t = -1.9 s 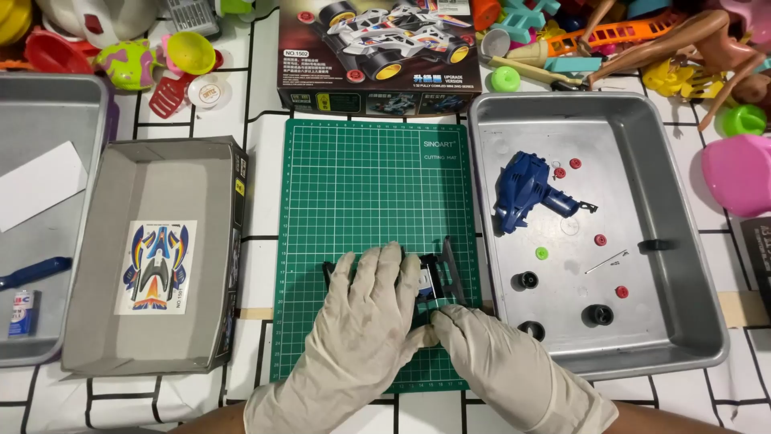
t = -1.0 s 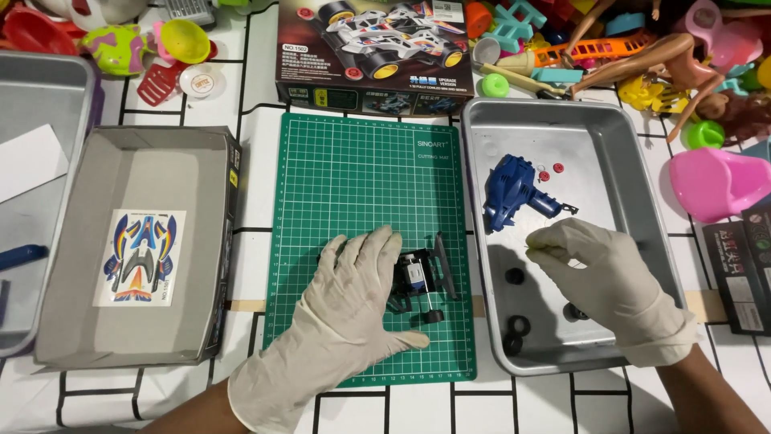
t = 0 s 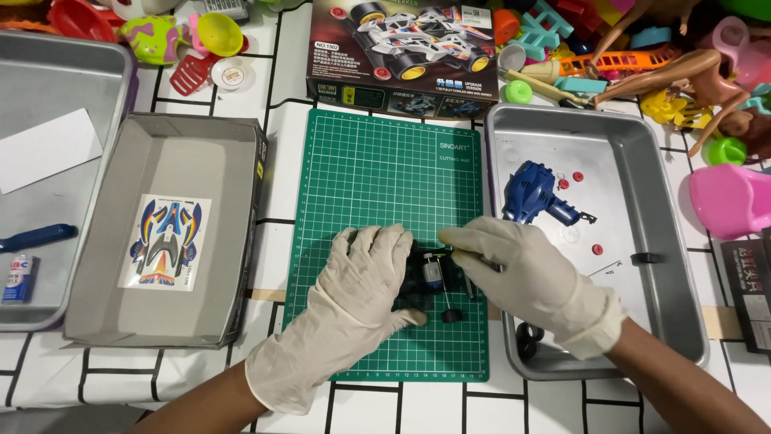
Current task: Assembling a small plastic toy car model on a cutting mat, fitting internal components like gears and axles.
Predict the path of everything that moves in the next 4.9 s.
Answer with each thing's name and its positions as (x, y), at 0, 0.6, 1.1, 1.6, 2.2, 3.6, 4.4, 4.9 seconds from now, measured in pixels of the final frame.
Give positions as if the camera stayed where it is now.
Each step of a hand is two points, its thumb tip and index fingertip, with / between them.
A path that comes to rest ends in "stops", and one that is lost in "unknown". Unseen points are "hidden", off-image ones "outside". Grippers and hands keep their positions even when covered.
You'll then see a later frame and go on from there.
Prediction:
left hand: (425, 320)/(403, 232) (430, 324)/(442, 252) (427, 324)/(439, 251) (427, 324)/(437, 251) (424, 323)/(433, 250) (423, 323)/(439, 239) (413, 311)/(450, 245) (431, 270)/(450, 236)
right hand: (456, 255)/(442, 233) (458, 320)/(460, 302) (459, 315)/(460, 302) (459, 312)/(460, 299) (472, 307)/(469, 316) (451, 308)/(467, 263) (441, 309)/(450, 252) (444, 303)/(456, 257)

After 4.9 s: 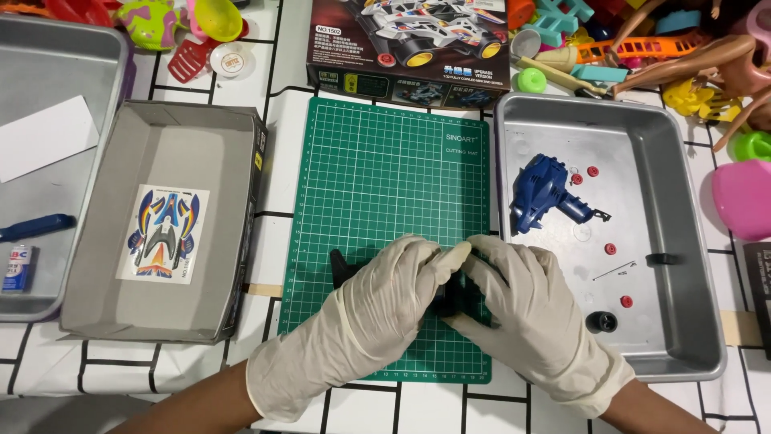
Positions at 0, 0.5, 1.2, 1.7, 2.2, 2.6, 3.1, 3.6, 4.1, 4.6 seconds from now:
black toy car chassis with motor: (428, 289) (415, 273) (435, 297) (433, 303) (429, 302) (428, 304) (446, 302) (449, 301) (450, 302) (447, 295)
small green gear: hidden (443, 252) (467, 288) (471, 293) (465, 295) (465, 297) (473, 291) (483, 285) (482, 282) (468, 276)
black toy wheel: (601, 322) (586, 298) (560, 255) (482, 273) (475, 276) (473, 280) (479, 269) (479, 267) hidden hidden
left hand: (434, 271)/(455, 236) (443, 319)/(446, 231) (448, 339)/(466, 265) (444, 340)/(462, 277) (440, 343)/(454, 281) (441, 347)/(453, 280) (454, 369)/(471, 273) (425, 273)/(453, 255) (431, 286)/(452, 253) (444, 319)/(446, 247)
right hand: (447, 304)/(461, 257) (543, 289)/(548, 257) (557, 275)/(567, 247) (489, 285)/(484, 268) (484, 293)/(478, 267) (478, 298)/(470, 271) (462, 324)/(478, 249) (455, 326)/(477, 253) (461, 320)/(472, 251) (449, 310)/(455, 250)

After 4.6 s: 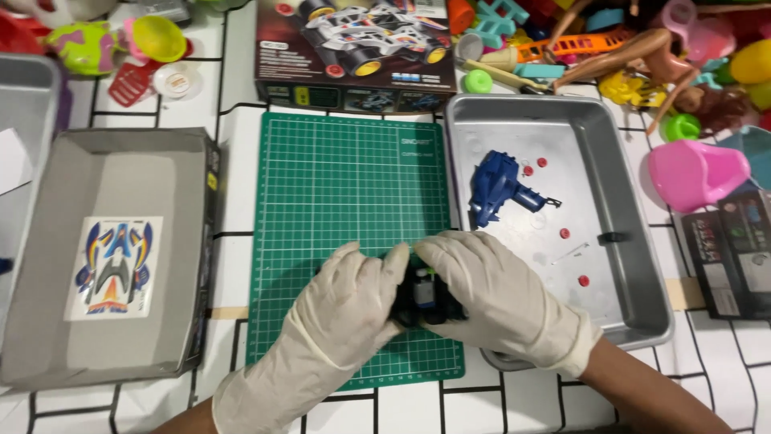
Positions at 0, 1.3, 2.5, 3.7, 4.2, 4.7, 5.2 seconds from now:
black toy car chassis with motor: (412, 292) (392, 273) stops
small green gear: (430, 271) (413, 255) stops
black toy wheel: hidden (520, 318) (533, 298) (538, 287) stops
left hand: (413, 316)/(406, 245) (394, 315)/(386, 237) stops
right hand: (415, 306)/(414, 248) (529, 330)/(509, 322) (541, 316)/(523, 304) (544, 303)/(527, 279) (542, 303)/(532, 286) (546, 300)/(533, 275) (549, 298)/(535, 286)

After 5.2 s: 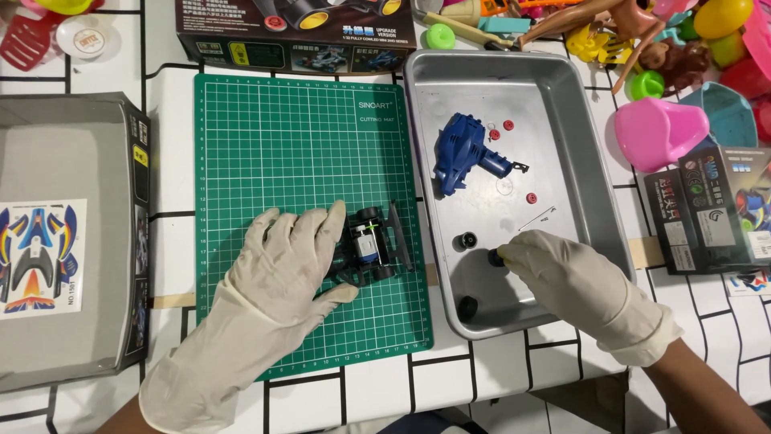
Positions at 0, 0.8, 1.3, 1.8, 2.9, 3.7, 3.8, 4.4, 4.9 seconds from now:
black rubber tire: (466, 309) (466, 309) (466, 309) (466, 309) (470, 280) (473, 236) (472, 242) (473, 238) (452, 235)
right hand: (514, 264)/(500, 252) (537, 254)/(529, 274) (499, 251)/(520, 256) (499, 247)/(503, 222) (479, 296)/(463, 277) (480, 240)/(476, 243) (483, 252)/(476, 249) (479, 253)/(472, 238) (493, 254)/(477, 219)

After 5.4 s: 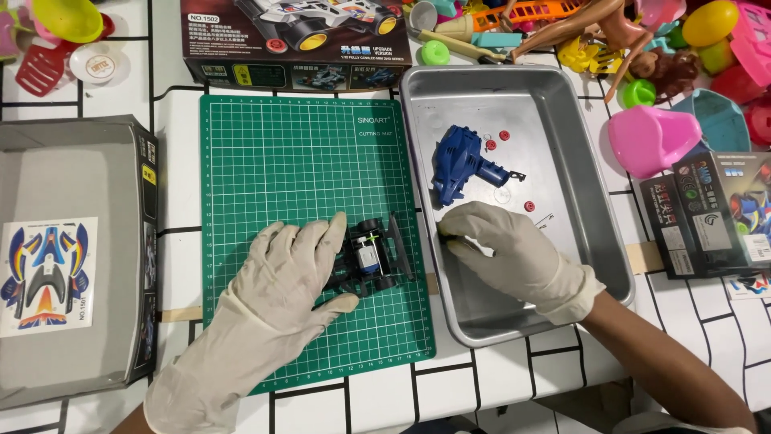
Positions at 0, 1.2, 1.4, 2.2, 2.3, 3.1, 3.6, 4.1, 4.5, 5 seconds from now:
black toy car chassis with motor: (354, 259) (353, 258) (352, 257) (353, 259) (353, 259) (344, 269) (356, 267) (335, 262) stops
black rubber tire: (447, 235) (466, 245) (465, 246) (466, 245) (468, 246) (465, 249) (470, 249) (470, 249) (470, 249) (469, 267)
black wheel hub: (468, 248) (468, 248) (468, 248) (468, 248) (468, 248) (468, 248) (468, 248) (468, 248) (468, 248) (468, 269)
thin metal axle: (543, 219) (543, 219) (543, 219) (543, 219) (543, 219) hidden hidden hidden (543, 230) (472, 286)
left hand: (357, 298)/(339, 220) (360, 297)/(340, 218) (358, 301)/(341, 218) (356, 303)/(340, 220) (356, 307)/(341, 222) (353, 310)/(332, 222) (336, 296)/(348, 223) (412, 263)/(451, 225) (456, 271)/(443, 232) (424, 295)/(419, 250)
right hand: (453, 242)/(445, 233) (491, 239)/(489, 258) (486, 251)/(479, 256) (475, 245)/(474, 248) (480, 250)/(477, 245) (475, 257)/(460, 243) (552, 224)/(537, 213) (538, 219)/(532, 215) (520, 231)/(519, 222) (474, 280)/(479, 282)

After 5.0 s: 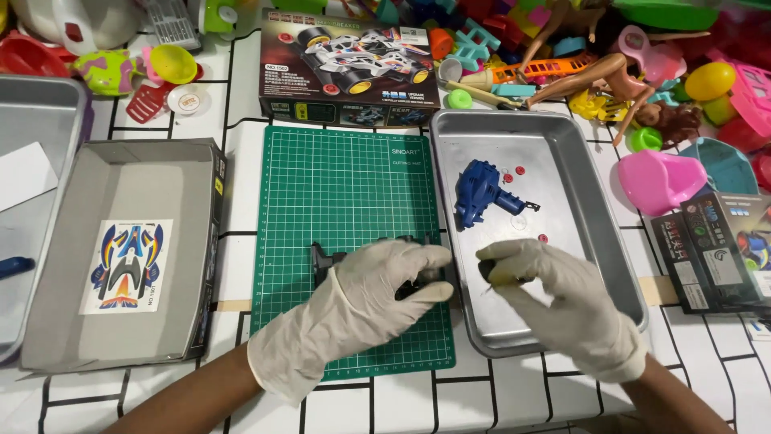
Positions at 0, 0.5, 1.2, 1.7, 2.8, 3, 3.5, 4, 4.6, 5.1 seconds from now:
black toy car chassis with motor: (373, 265) (373, 265) (373, 265) (373, 265) (373, 265) (373, 265) (378, 270) (382, 243) (392, 264) (430, 270)
black toy wheel: hidden hidden (416, 230) (416, 230) hidden hidden (411, 245) (416, 272) (416, 300) hidden
black rubber tire: (489, 270) (443, 269) (449, 266) (443, 262) (444, 252) (453, 256) (489, 235) (487, 241) (487, 255) (488, 244)
black wheel hub: (489, 270) (443, 269) (449, 266) (443, 262) (444, 252) (453, 256) (489, 235) (487, 241) (487, 255) (488, 244)
thin metal axle: (492, 287) (458, 275) (457, 275) (450, 272) hidden hidden hidden (448, 234) (447, 247) (469, 248)
black wheel on metal axle: hidden hidden hidden hidden hidden hidden (412, 296) (359, 276) (360, 292) hidden
left hand: (451, 289)/(447, 254) (441, 270)/(452, 256) (448, 276)/(451, 252) (441, 272)/(441, 245) (466, 268)/(448, 219) (465, 274)/(450, 224) (360, 275)/(315, 268) (378, 237)/(364, 203) (390, 248)/(371, 233) (440, 274)/(433, 242)
right hand: (494, 283)/(498, 281) (478, 270)/(479, 266) (470, 280)/(471, 271) (468, 278)/(469, 276) (452, 284)/(448, 240) (465, 270)/(458, 243) (476, 252)/(488, 223) (477, 259)/(484, 226) (477, 272)/(484, 240) (499, 253)/(493, 227)

